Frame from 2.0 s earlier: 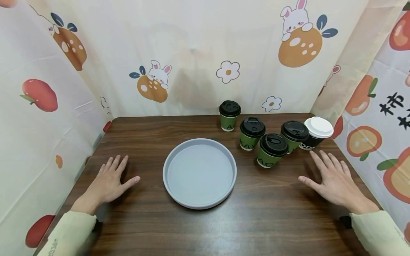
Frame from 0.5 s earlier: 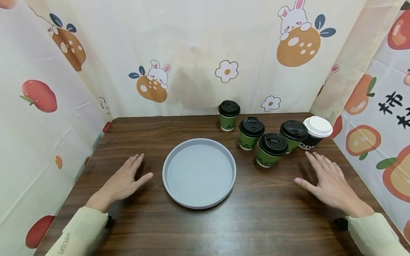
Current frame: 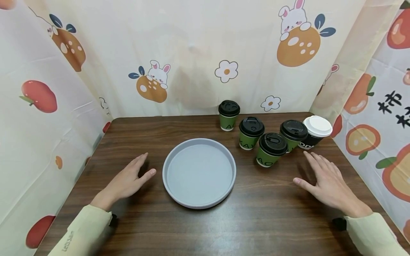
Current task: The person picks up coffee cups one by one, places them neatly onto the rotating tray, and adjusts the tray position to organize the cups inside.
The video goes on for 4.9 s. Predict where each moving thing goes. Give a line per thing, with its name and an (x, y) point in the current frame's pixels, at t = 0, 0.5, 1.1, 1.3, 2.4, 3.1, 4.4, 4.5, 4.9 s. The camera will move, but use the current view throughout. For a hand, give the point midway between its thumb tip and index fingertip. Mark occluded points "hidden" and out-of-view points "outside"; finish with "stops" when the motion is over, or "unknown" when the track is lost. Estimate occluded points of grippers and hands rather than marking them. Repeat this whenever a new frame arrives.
left hand: (148, 162) (152, 161) (158, 163) (160, 163) (164, 164) stops
right hand: (302, 165) (300, 165) (299, 165) (298, 165) (295, 164) (292, 163) (287, 160) (287, 159) (285, 157)

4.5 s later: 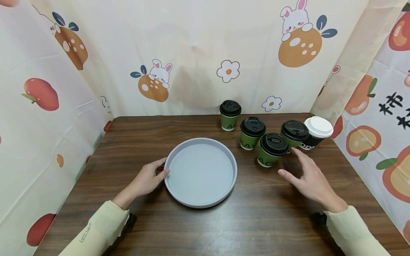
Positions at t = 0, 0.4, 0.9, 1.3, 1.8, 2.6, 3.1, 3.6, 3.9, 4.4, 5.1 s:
right hand: (288, 159) (286, 157) (283, 156) (281, 155) (280, 154) stops

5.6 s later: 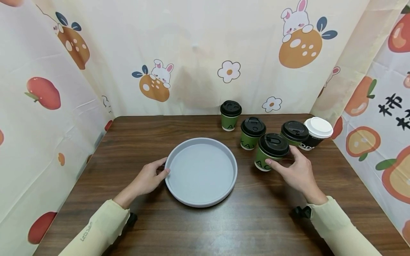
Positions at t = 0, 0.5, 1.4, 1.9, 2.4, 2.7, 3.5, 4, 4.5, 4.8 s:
green paper coffee cup with black lid: (272, 152) (267, 152) (260, 152) (255, 153) (249, 155) (246, 156) (240, 158) (234, 160) (230, 161) (227, 163)
right hand: (274, 154) (271, 154) (263, 155) (258, 155) (252, 157) (249, 158) (242, 160) (237, 162) (232, 163) (229, 165)

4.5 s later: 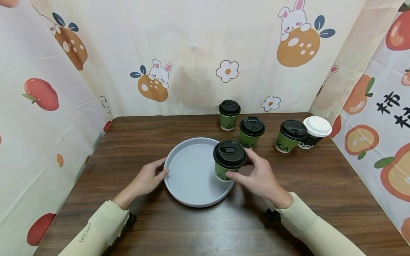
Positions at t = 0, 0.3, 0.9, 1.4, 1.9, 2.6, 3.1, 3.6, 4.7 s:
green paper coffee cup with black lid: (229, 161) (226, 162) (221, 166) (217, 169) (213, 172) (209, 175) (205, 178) (203, 180) (201, 182)
right hand: (231, 163) (228, 165) (223, 168) (219, 172) (215, 175) (211, 178) (207, 181) (205, 184) (203, 187)

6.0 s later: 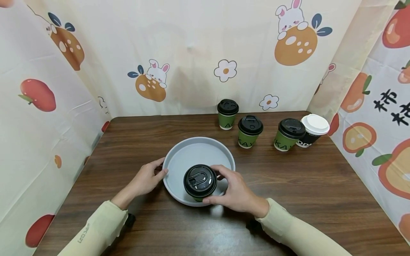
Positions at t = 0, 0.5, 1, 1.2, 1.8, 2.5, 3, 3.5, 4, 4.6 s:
right hand: (204, 187) (208, 184) (212, 181) (213, 180) (220, 171) (227, 159) (229, 154) stops

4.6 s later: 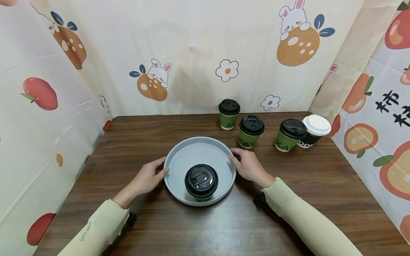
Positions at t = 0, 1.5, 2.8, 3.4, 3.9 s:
green paper coffee cup with black lid: (201, 183) (199, 183) (192, 183) (188, 181) (185, 180)
right hand: (229, 154) (230, 158) (233, 164) (234, 169) (234, 172)

